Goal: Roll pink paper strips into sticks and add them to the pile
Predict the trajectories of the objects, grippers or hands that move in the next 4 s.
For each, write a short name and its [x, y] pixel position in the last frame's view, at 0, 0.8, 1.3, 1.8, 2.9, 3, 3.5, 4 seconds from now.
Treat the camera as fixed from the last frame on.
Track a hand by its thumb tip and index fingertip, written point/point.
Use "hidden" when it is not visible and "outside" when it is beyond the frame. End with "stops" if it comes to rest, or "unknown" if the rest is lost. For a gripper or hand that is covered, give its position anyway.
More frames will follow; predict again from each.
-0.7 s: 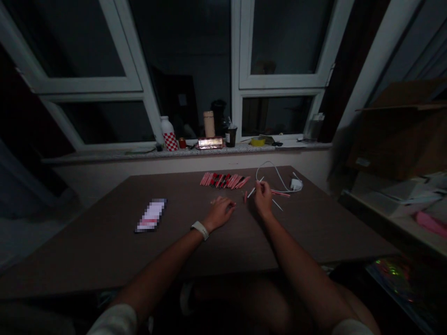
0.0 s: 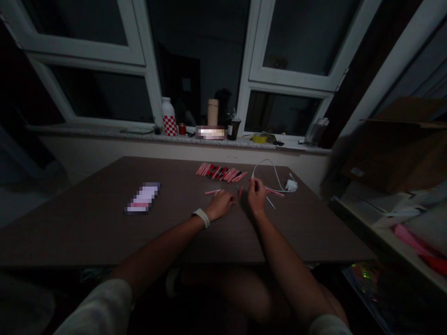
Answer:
white pen refill: [252, 180] [223, 195] [223, 196] [223, 196] [254, 177] [253, 177] [228, 187] [224, 192]
short pink pen grip section: [240, 193] [240, 193] [240, 193] [240, 193] [240, 193] [240, 190] [217, 190] [215, 191]
left hand: [235, 202]/[235, 202] [218, 189]/[217, 188] [221, 191]/[219, 189] [222, 192]/[221, 191] [240, 195]/[238, 189] [243, 192]/[242, 189] [217, 184]/[214, 183] [215, 182]/[211, 182]
right hand: [253, 180]/[248, 181] [223, 201]/[220, 199] [222, 201]/[220, 198] [221, 201]/[221, 198] [253, 180]/[250, 179] [253, 181]/[250, 179] [229, 192]/[227, 191] [226, 197]/[223, 195]

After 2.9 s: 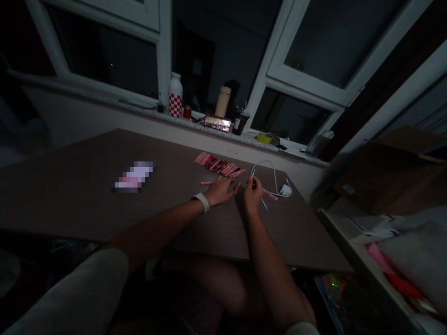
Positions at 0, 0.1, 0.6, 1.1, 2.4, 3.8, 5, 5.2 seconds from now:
pink pen barrel: [207, 183] [207, 183] [211, 176] [209, 173] [242, 172] [232, 185] [230, 183] [229, 182]
white pen refill: [253, 175] [252, 175] [225, 180] [221, 185] [230, 180] [218, 176] [217, 175] [216, 172]
short pink pen grip section: [238, 187] [238, 186] [214, 182] [213, 182] [220, 186] [217, 185] [212, 183] [212, 180]
left hand: [236, 190]/[235, 184] [240, 189]/[239, 185] [215, 175]/[212, 174] [214, 173]/[210, 173] [223, 190]/[222, 188] [217, 187]/[217, 186] [214, 183]/[216, 185] [213, 182]/[215, 183]
right hand: [252, 178]/[249, 177] [252, 179]/[249, 177] [226, 186]/[224, 184] [222, 190]/[219, 188] [230, 182]/[240, 169] [233, 184]/[232, 183] [231, 181]/[233, 179] [226, 183]/[226, 186]

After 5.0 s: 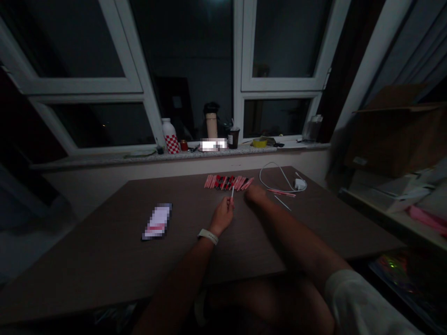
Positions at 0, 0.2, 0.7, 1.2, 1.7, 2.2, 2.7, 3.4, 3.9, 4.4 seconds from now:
pink pen barrel: [245, 195] [245, 195] [241, 202] [241, 203] [241, 206] [242, 205] [240, 205] [239, 203] [240, 205] [245, 201]
right hand: [246, 193]/[247, 190] [242, 197]/[243, 200] [237, 200]/[238, 207] [237, 202]/[236, 209] [236, 209]/[240, 208] [235, 208]/[239, 207] [235, 207]/[238, 208] [237, 204]/[235, 208] [236, 205]/[235, 206] [243, 197]/[241, 202]

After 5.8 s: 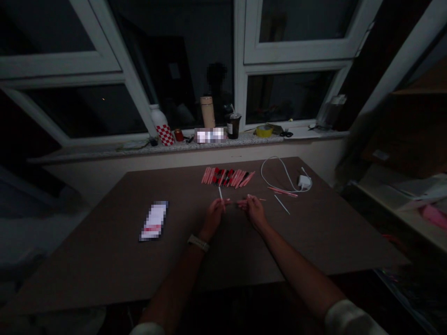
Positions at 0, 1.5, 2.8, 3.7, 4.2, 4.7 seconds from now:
pink pen barrel: [244, 201] [239, 201] [237, 202] [239, 201] [235, 207] [234, 207]
white pen refill: [221, 194] [215, 194] [222, 200] [230, 204] hidden hidden
left hand: [224, 202]/[227, 204] [223, 203]/[220, 203] [231, 207]/[231, 205] [225, 206]/[228, 205] [225, 209]/[230, 197] [228, 211]/[228, 203]
right hand: [248, 195]/[247, 200] [238, 201]/[237, 203] [235, 206]/[234, 203] [239, 202]/[235, 199] [237, 208]/[234, 204] [235, 208]/[234, 207]

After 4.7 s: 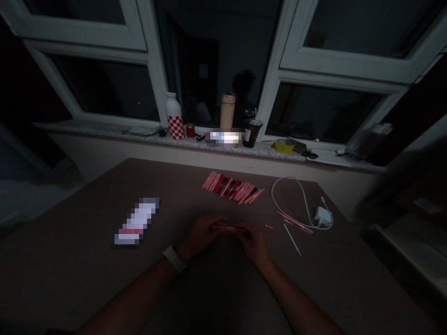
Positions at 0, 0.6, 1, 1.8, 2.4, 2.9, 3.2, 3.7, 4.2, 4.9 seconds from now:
pink pen barrel: [233, 229] [233, 232] [233, 229] [228, 229] [230, 229] [233, 227] [230, 226] [230, 225] [233, 226] [227, 187]
left hand: [224, 231]/[226, 221] [225, 231]/[229, 228] [225, 228]/[229, 226] [225, 229]/[226, 226] [224, 228]/[225, 224] [224, 226]/[227, 225] [224, 227]/[226, 225] [224, 226]/[224, 225] [226, 227]/[230, 226] [233, 190]/[230, 190]
right hand: [234, 231]/[233, 228] [232, 232]/[231, 234] [231, 233]/[231, 228] [234, 228]/[233, 236] [232, 230]/[231, 231] [234, 228]/[234, 228] [235, 227]/[235, 226] [237, 225]/[238, 230] [245, 219]/[246, 234] [245, 218]/[243, 228]

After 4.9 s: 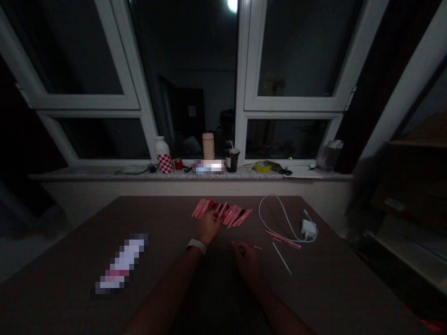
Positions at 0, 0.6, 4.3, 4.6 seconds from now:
long pink pen: [284, 240] [284, 240] [216, 244] [218, 246]
left hand: [221, 216]/[219, 216] [226, 212]/[225, 210] [208, 246]/[208, 247] [208, 248]/[209, 251]

